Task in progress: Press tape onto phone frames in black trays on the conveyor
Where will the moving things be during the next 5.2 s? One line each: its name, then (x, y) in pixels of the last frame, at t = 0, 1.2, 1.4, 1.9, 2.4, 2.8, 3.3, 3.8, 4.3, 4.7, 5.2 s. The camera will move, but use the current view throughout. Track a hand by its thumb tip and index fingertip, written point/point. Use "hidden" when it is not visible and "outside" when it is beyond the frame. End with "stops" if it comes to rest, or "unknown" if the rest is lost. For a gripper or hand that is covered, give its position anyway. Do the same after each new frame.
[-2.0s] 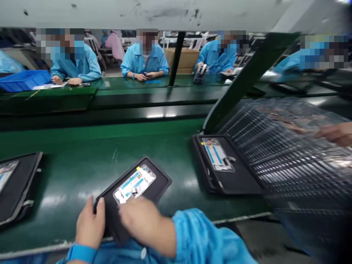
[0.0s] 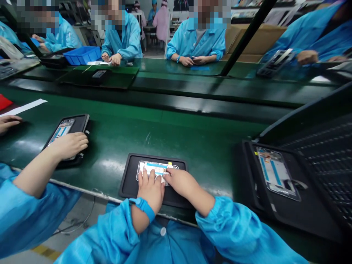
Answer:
beige pressing stick: hidden hidden hidden hidden hidden hidden hidden hidden hidden (178, 193) (187, 205)
left hand: (161, 181)/(160, 176) (166, 170)/(162, 168) (165, 170)/(162, 167) (165, 170)/(160, 170) (168, 171)/(165, 173) (158, 176)/(155, 170) (153, 189)/(152, 182) (151, 184)/(152, 180) (152, 187)/(153, 183) (156, 190)/(158, 183) (164, 188)/(165, 183)
right hand: (165, 174)/(165, 173) (170, 168)/(166, 166) (170, 168)/(166, 169) (173, 168)/(168, 170) (175, 168)/(169, 169) (172, 172)/(168, 175) (168, 181)/(166, 178) (163, 188)/(162, 184) (170, 188)/(173, 191) (169, 192)/(172, 199) (174, 180)/(173, 185)

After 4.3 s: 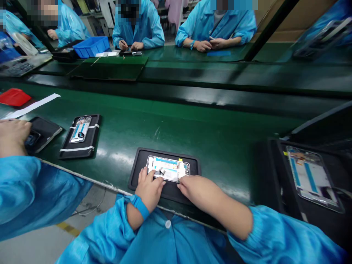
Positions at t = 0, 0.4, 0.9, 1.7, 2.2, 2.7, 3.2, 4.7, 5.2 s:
beige pressing stick: hidden (188, 191) (198, 204) (199, 179) (196, 179) (201, 171) (199, 172) (190, 163) (189, 163)
left hand: (161, 182)/(162, 179) (164, 186)/(167, 179) (174, 185)/(175, 180) (177, 179)/(177, 178) (176, 180)/(177, 178) (177, 177)/(177, 178) (179, 163)/(178, 162) (176, 166)/(178, 164) (175, 167)/(177, 164)
right hand: (180, 185)/(183, 188) (179, 189)/(182, 197) (184, 178)/(184, 182) (207, 173)/(204, 170) (198, 174)/(194, 171) (215, 163)/(205, 163) (211, 164)/(205, 162) (195, 159)/(195, 155) (195, 158)/(194, 154)

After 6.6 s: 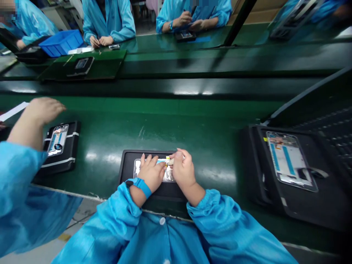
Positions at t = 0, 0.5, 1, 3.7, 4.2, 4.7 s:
black tray with phone frame: (153, 174) (153, 174) (153, 174) (69, 143) (72, 138) (72, 138)
black tray with phone frame: (300, 175) (300, 175) (300, 175) hidden hidden (159, 155)
left hand: (164, 167)/(165, 165) (163, 168)/(165, 164) (162, 168)/(165, 165) (79, 161)/(77, 157) (165, 186)/(164, 169) (139, 164)/(143, 160)

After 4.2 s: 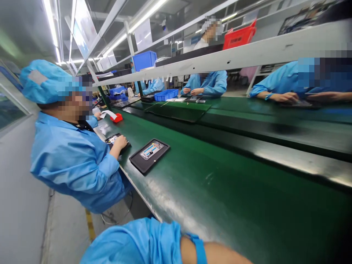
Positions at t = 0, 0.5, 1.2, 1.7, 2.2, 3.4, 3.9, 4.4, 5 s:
black tray with phone frame: hidden (250, 227) (229, 215) (231, 217) stops
left hand: outside/(246, 254) (215, 216)/(212, 214) (237, 237)/(242, 229) (252, 252)/(257, 252) (255, 250)/(253, 251) (260, 249)/(253, 253) (257, 248)/(252, 254) (256, 247)/(252, 254) (259, 249)/(254, 256)

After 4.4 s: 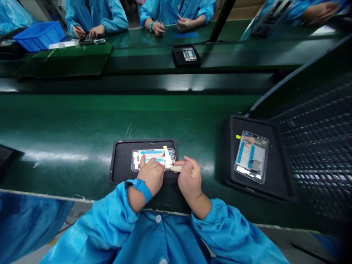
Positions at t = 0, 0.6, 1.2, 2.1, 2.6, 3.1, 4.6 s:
beige pressing stick: (177, 169) (177, 169) (177, 169) (173, 169) (178, 164) (176, 164) (169, 155)
left hand: (162, 169)/(164, 171) (163, 169)/(164, 171) (163, 169)/(165, 172) (162, 170)/(165, 172) (161, 166)/(162, 168) (160, 154)/(160, 149) (160, 157)/(161, 156)
right hand: (185, 163)/(183, 159) (187, 165)/(184, 160) (186, 166)/(185, 160) (177, 164)/(174, 162) (189, 157)/(185, 154) (185, 158)/(184, 154) (168, 149)/(166, 147)

